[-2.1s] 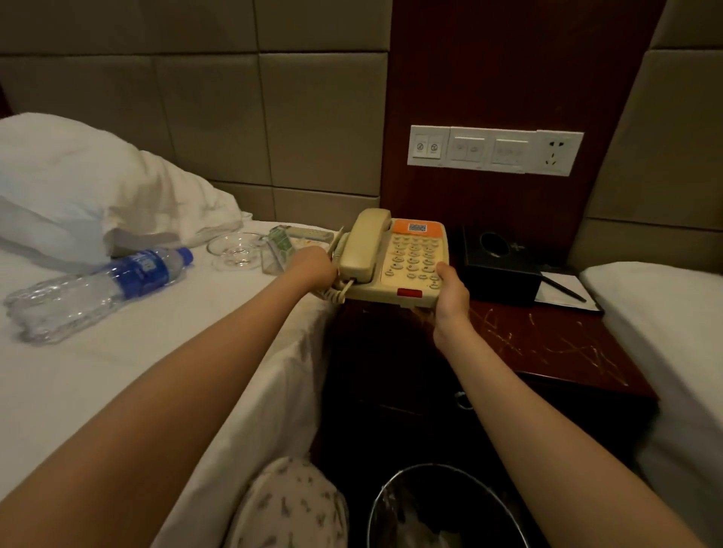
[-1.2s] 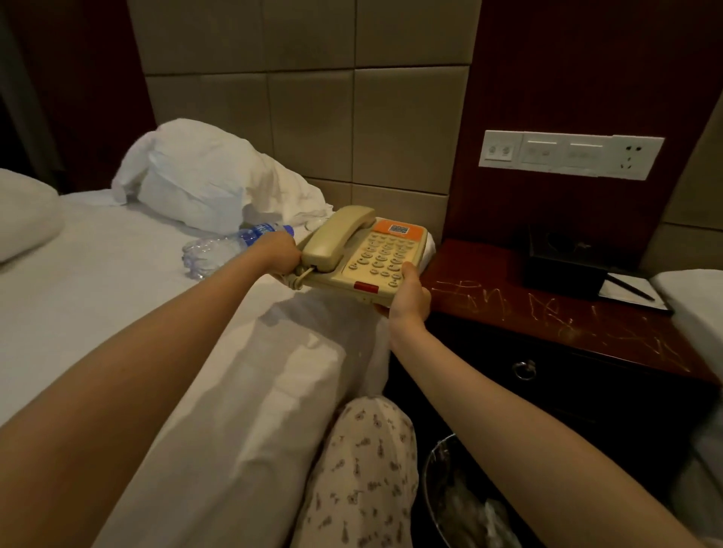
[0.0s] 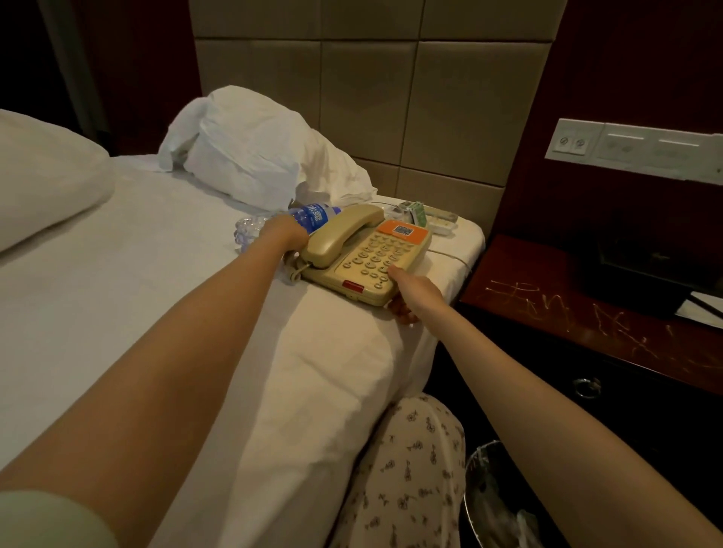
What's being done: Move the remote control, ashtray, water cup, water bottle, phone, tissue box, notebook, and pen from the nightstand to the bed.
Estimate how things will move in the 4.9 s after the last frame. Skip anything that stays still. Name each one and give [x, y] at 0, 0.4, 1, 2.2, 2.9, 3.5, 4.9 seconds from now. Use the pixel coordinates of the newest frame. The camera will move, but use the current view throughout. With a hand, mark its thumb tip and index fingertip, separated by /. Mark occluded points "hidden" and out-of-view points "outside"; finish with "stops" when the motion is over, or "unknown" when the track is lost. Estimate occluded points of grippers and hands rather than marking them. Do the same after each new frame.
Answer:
beige telephone: [361, 256] [410, 257] stops
black tissue box: [638, 277] [638, 277] [638, 277] [638, 265] [642, 260] [598, 270] [290, 246]
left hand: [301, 231]/[293, 217] [386, 212]/[385, 207] [547, 247]/[554, 243] [614, 262]/[595, 280] [611, 247]/[607, 245] [572, 263]/[568, 261] [323, 271]/[276, 272]
right hand: [390, 263]/[388, 288] [446, 264]/[439, 282] [602, 276]/[590, 278] [671, 271]/[663, 289] [671, 259]/[673, 265] [642, 272]/[623, 276] [376, 252]/[371, 261]

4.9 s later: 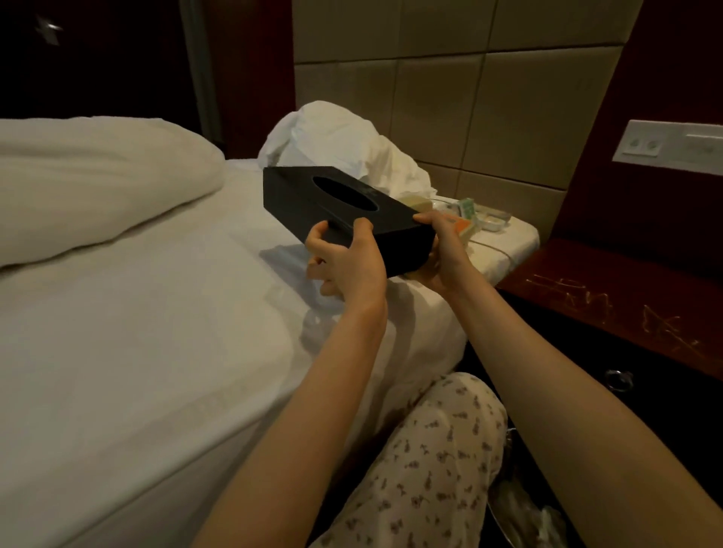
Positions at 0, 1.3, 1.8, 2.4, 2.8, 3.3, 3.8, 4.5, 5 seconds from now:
black tissue box: [345, 215] [319, 261] stops
left hand: [362, 225]/[330, 226] [415, 229]/[399, 200] [527, 261]/[528, 249] [670, 286]/[687, 280] outside/[712, 288] outside outside outside [699, 273]/[704, 268]
right hand: [409, 221]/[404, 227] [427, 239]/[425, 243] [586, 264]/[576, 261] outside outside outside outside outside outside

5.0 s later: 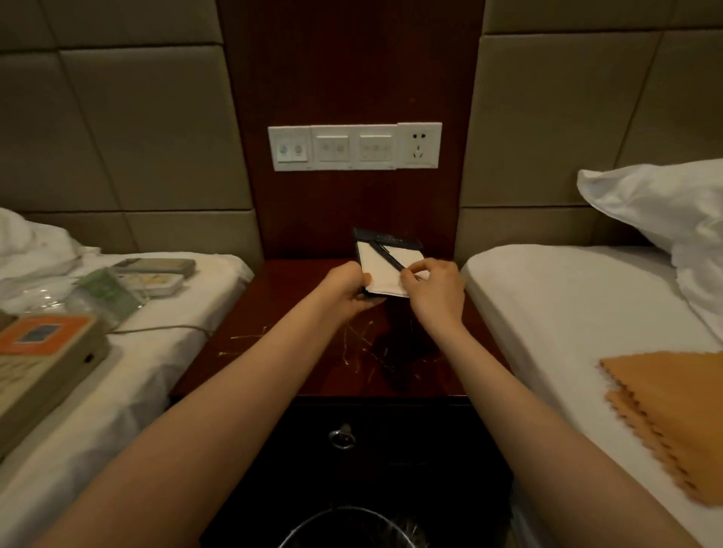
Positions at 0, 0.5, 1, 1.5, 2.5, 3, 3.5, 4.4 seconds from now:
notepad in black holder with pen: [389, 264] [240, 297] outside hidden hidden hidden hidden hidden
left hand: [360, 286]/[366, 274] [210, 333]/[223, 318] outside unknown
right hand: [402, 269]/[402, 272] [272, 299]/[280, 300] outside/[1, 372] unknown

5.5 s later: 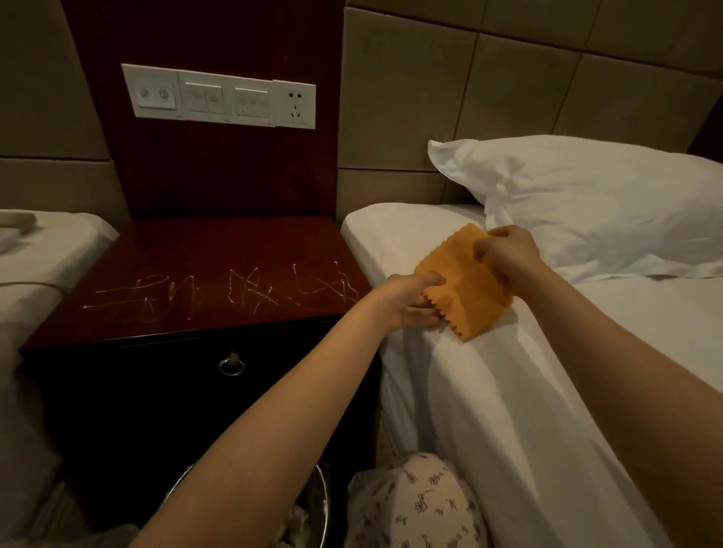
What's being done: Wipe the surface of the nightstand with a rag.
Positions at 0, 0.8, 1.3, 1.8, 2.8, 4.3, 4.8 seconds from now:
orange rag: [465, 282] [193, 225] [164, 226] [161, 226] [102, 313] [159, 254] [202, 216]
left hand: [448, 284]/[431, 290] [179, 215]/[163, 204] [165, 220]/[160, 203] [155, 228]/[168, 223] [115, 304]/[128, 295] [167, 238]/[192, 233] [196, 202]/[218, 199]
right hand: [474, 248]/[485, 232] [236, 224]/[248, 204] [176, 214]/[182, 194] [169, 228]/[178, 229] [134, 305]/[130, 301] [197, 242]/[184, 239] [228, 209]/[216, 203]

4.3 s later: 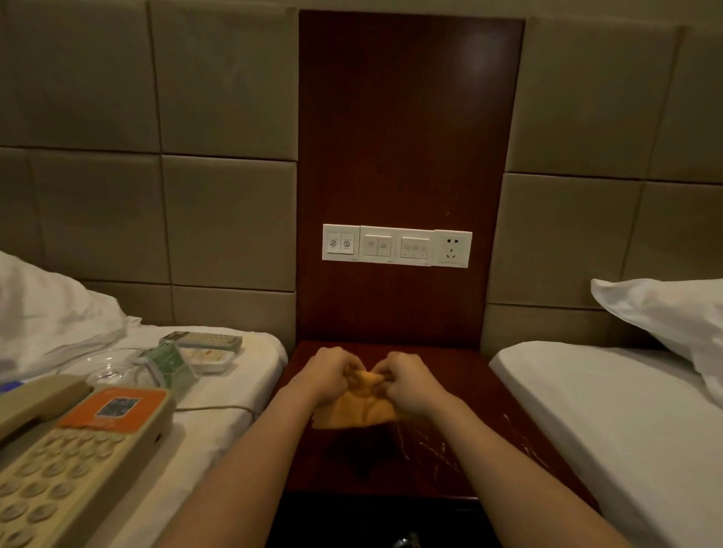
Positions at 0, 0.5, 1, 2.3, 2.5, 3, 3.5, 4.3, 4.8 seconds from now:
orange rag: [359, 403] [369, 353] [370, 351] [388, 450] [394, 473] [418, 541] [431, 438] [429, 353] [430, 354]
left hand: [347, 375]/[367, 371] [358, 332]/[374, 329] [357, 341]/[366, 338] [366, 433]/[381, 426] [370, 454]/[387, 450] [392, 501]/[409, 494] [412, 410]/[426, 402] [417, 344]/[427, 341] [416, 344]/[427, 341]
right hand: [378, 384]/[365, 380] [384, 340]/[372, 333] [376, 346]/[371, 342] [396, 440]/[389, 426] [403, 463]/[394, 451] [430, 517]/[422, 523] [444, 419]/[433, 420] [441, 345]/[430, 344] [439, 349]/[430, 348]

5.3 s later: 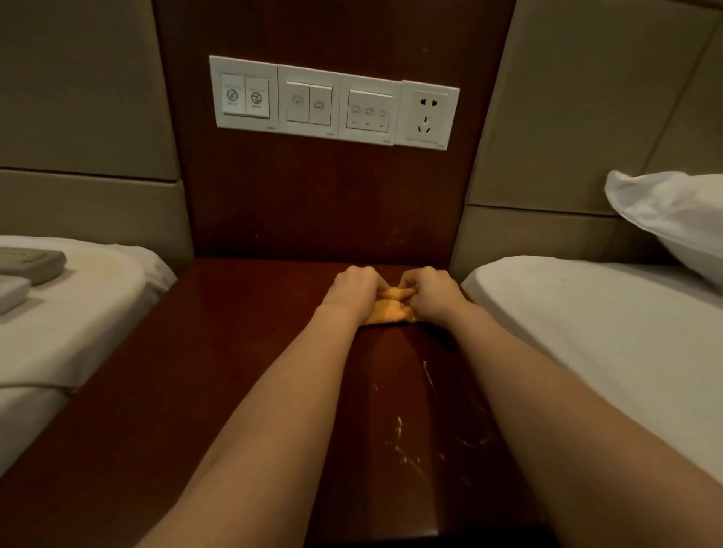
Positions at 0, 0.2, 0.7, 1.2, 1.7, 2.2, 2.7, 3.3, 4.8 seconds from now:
orange rag: [392, 306] [398, 338] [409, 435] outside outside [429, 345] [423, 273] [426, 269] [525, 490]
left hand: [366, 290]/[390, 285] [366, 317]/[395, 310] [375, 407]/[404, 393] outside [382, 517]/[428, 492] [403, 307]/[425, 298] [409, 262]/[421, 257] [414, 259]/[422, 257] [496, 475]/[497, 455]
right hand: [412, 299]/[398, 300] [423, 331]/[407, 330] [445, 418]/[430, 432] outside outside [448, 322]/[434, 318] [443, 274]/[428, 267] [442, 271]/[428, 263] [546, 470]/[529, 474]

